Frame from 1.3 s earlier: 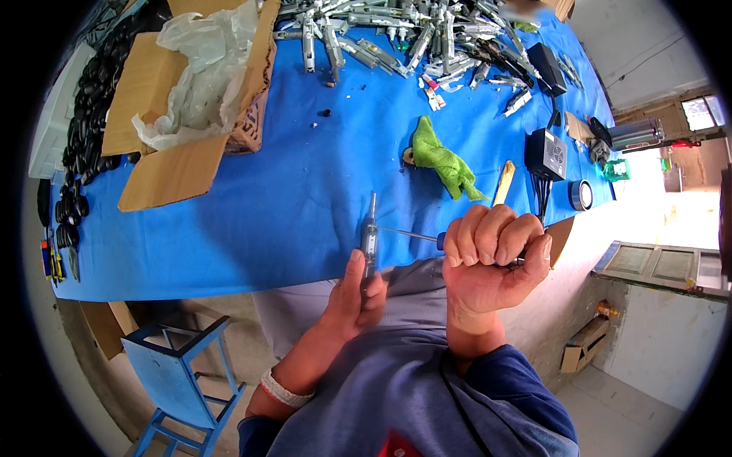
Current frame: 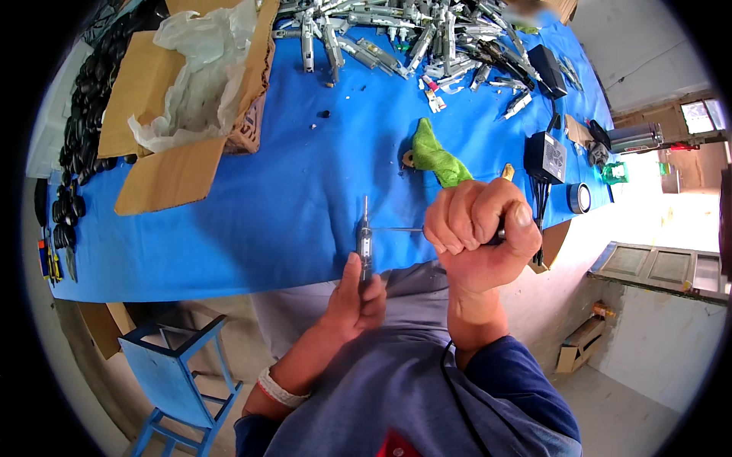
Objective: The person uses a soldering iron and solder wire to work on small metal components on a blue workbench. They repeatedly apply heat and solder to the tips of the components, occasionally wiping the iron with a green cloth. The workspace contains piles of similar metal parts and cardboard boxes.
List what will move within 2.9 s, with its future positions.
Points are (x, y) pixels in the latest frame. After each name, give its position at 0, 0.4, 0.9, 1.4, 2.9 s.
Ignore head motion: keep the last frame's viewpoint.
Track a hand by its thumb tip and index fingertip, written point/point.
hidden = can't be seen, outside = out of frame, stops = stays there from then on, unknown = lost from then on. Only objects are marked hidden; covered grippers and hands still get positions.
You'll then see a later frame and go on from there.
black soldering iron: (365, 244) (361, 244) (358, 244) (349, 242) (351, 243)
left hand: (350, 251)/(364, 297) (346, 251)/(361, 295) (344, 251)/(360, 296) (334, 248)/(348, 291) (335, 250)/(351, 293)
right hand: (526, 206)/(486, 237) (517, 206)/(464, 238) (460, 219)/(430, 248) (437, 174)/(409, 203) (476, 198)/(418, 204)

